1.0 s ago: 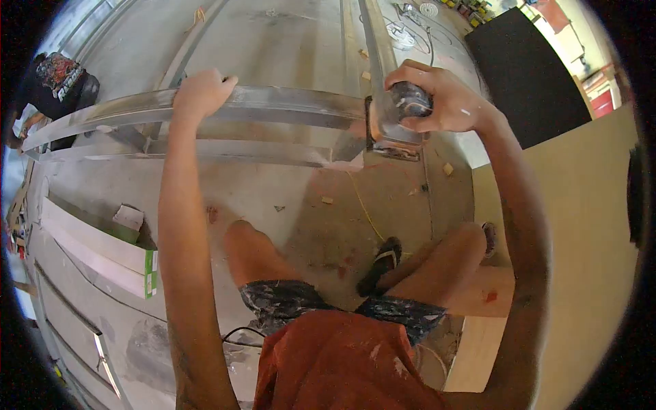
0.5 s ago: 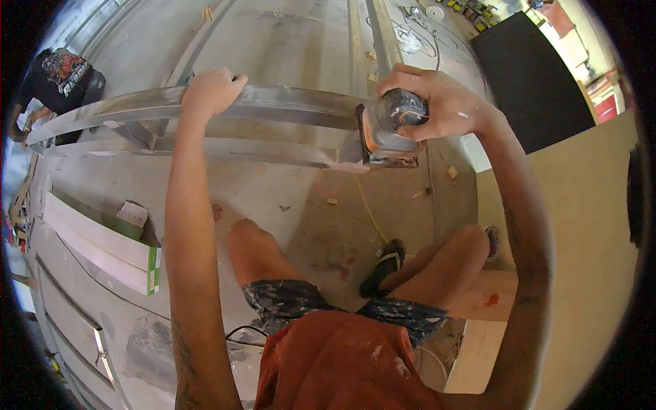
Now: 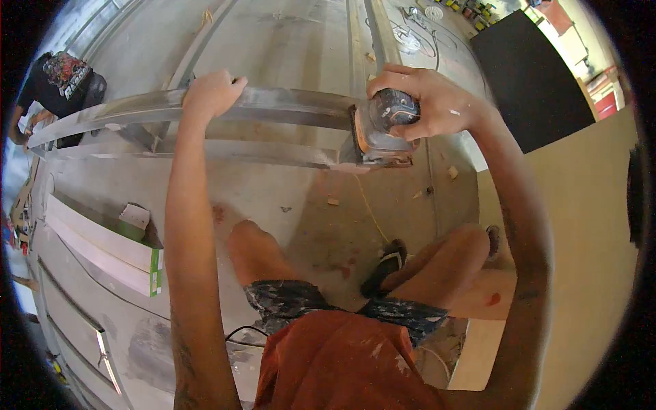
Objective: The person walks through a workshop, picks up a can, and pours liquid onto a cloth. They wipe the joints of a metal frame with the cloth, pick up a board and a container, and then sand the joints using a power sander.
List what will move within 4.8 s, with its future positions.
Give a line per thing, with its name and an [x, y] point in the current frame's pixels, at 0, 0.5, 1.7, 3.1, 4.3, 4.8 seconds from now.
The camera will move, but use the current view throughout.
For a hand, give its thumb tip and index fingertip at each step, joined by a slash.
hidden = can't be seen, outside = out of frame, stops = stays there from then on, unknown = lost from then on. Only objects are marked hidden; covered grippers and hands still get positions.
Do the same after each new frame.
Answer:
power palm sander: [386, 127] [406, 97] [403, 100] [375, 84] [362, 81] [358, 82]
right hand: [403, 128]/[377, 93] [413, 87]/[410, 56] [409, 87]/[406, 52] [375, 79]/[357, 48] [362, 79]/[344, 44] [358, 77]/[341, 43]

